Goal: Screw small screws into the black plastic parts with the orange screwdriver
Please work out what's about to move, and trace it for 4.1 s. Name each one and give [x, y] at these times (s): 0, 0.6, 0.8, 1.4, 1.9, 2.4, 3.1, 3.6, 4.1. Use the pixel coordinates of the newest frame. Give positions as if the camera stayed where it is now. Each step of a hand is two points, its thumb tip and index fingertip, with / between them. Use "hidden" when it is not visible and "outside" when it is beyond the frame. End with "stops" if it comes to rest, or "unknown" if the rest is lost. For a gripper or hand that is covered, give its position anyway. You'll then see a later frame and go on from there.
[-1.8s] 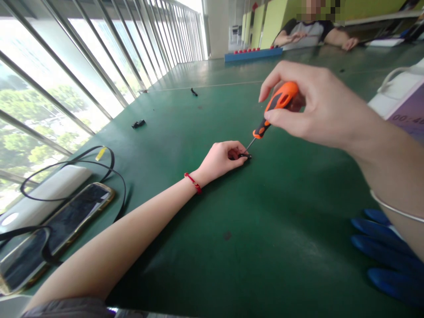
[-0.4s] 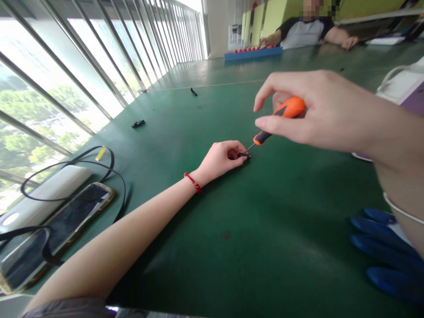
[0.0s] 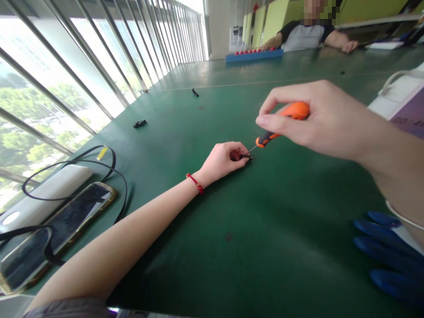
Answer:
orange and black screwdriver: [278, 124] [296, 165] [299, 175] [298, 172] [295, 180] [294, 180] [295, 178] [295, 168] [295, 180]
right hand: [260, 127]/[267, 128] [286, 162]/[290, 163] [285, 171]/[293, 156] [284, 175]/[289, 163] [281, 178]/[288, 158] [278, 179]/[281, 170] [276, 181]/[280, 166] [282, 176]/[287, 156] [278, 180]/[284, 159]

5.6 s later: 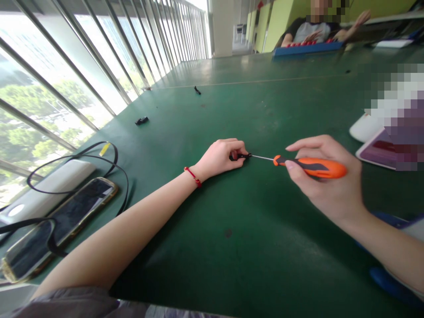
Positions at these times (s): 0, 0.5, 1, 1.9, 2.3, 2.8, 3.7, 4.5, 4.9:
orange and black screwdriver: [300, 164] [300, 160] [298, 167] [296, 160] [297, 159] [303, 162] [304, 161] [301, 154] [299, 162]
right hand: [285, 165]/[290, 157] [285, 165]/[296, 143] [282, 166]/[287, 154] [282, 166]/[293, 140] [284, 163]/[298, 135] [292, 159]/[293, 151] [291, 163]/[298, 149] [289, 161]/[299, 139] [288, 163]/[295, 143]

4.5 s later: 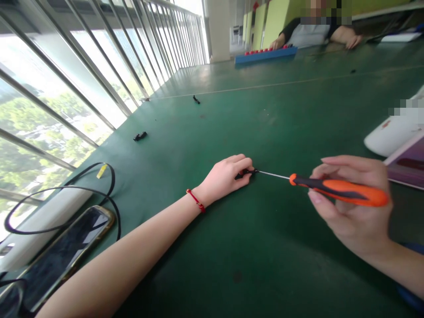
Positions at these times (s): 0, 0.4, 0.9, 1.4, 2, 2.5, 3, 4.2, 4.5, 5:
orange and black screwdriver: [322, 185] [320, 196] [321, 195] [319, 196] [321, 195] [320, 197] [321, 195] [318, 195] [318, 195] [317, 200]
right hand: [306, 190]/[319, 168] [306, 193]/[314, 172] [303, 195]/[305, 183] [301, 195]/[309, 176] [303, 196]/[310, 176] [304, 196]/[303, 186] [303, 195]/[307, 178] [299, 198]/[302, 184] [298, 196]/[301, 182] [300, 199]/[307, 176]

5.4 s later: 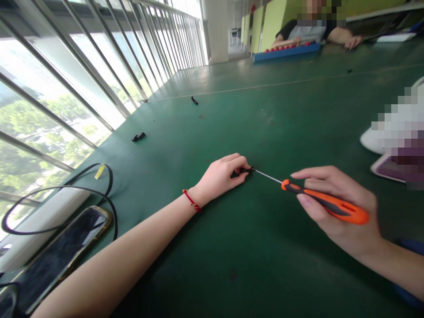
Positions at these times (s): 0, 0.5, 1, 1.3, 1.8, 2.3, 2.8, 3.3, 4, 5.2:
orange and black screwdriver: [312, 196] [312, 184] [299, 195] [305, 180] [284, 189] [281, 192] [281, 192] [283, 183] [269, 171] [272, 170]
black plastic housing with metal insert: [242, 170] [242, 170] [239, 165] [237, 165] [237, 166] [238, 167] [238, 165] [245, 168] [250, 176] [243, 167]
left hand: [245, 174]/[247, 174] [245, 174]/[247, 173] [242, 169]/[245, 168] [241, 167]/[243, 164] [242, 165]/[243, 166] [245, 167]/[243, 168] [245, 165]/[244, 166] [250, 170]/[247, 169] [256, 181]/[253, 177] [240, 173]/[242, 174]
right hand: [294, 193]/[297, 177] [301, 191]/[309, 170] [289, 198]/[283, 180] [292, 191]/[289, 176] [275, 202]/[270, 193] [275, 204]/[267, 194] [275, 204]/[266, 193] [270, 192]/[263, 185] [261, 181]/[257, 178] [266, 179]/[258, 175]

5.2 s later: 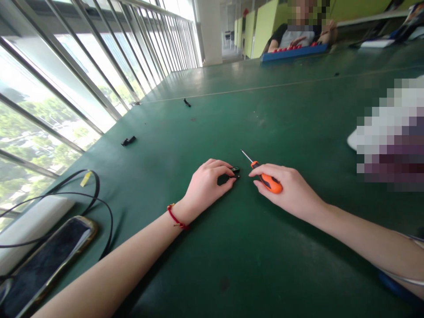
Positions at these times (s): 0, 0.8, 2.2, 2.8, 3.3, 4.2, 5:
black plastic housing with metal insert: [233, 173] [130, 167] [130, 174] [130, 174] [130, 174] [188, 173] [191, 172]
left hand: [232, 178]/[234, 179] [135, 168]/[128, 172] [247, 185]/[246, 184] [248, 187]/[246, 185] unknown

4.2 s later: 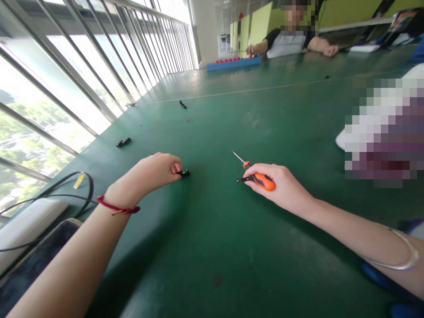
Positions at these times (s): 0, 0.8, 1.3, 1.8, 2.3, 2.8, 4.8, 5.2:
black plastic housing with metal insert: [183, 173] [185, 172] [185, 171] [183, 171] [184, 172] [184, 172] [121, 174] [120, 174]
left hand: [181, 175]/[181, 174] [186, 170]/[187, 172] [186, 169]/[187, 172] [187, 173]/[187, 167] [237, 187]/[238, 185] [235, 188]/[238, 188] [122, 168]/[111, 173] [122, 169]/[109, 174]

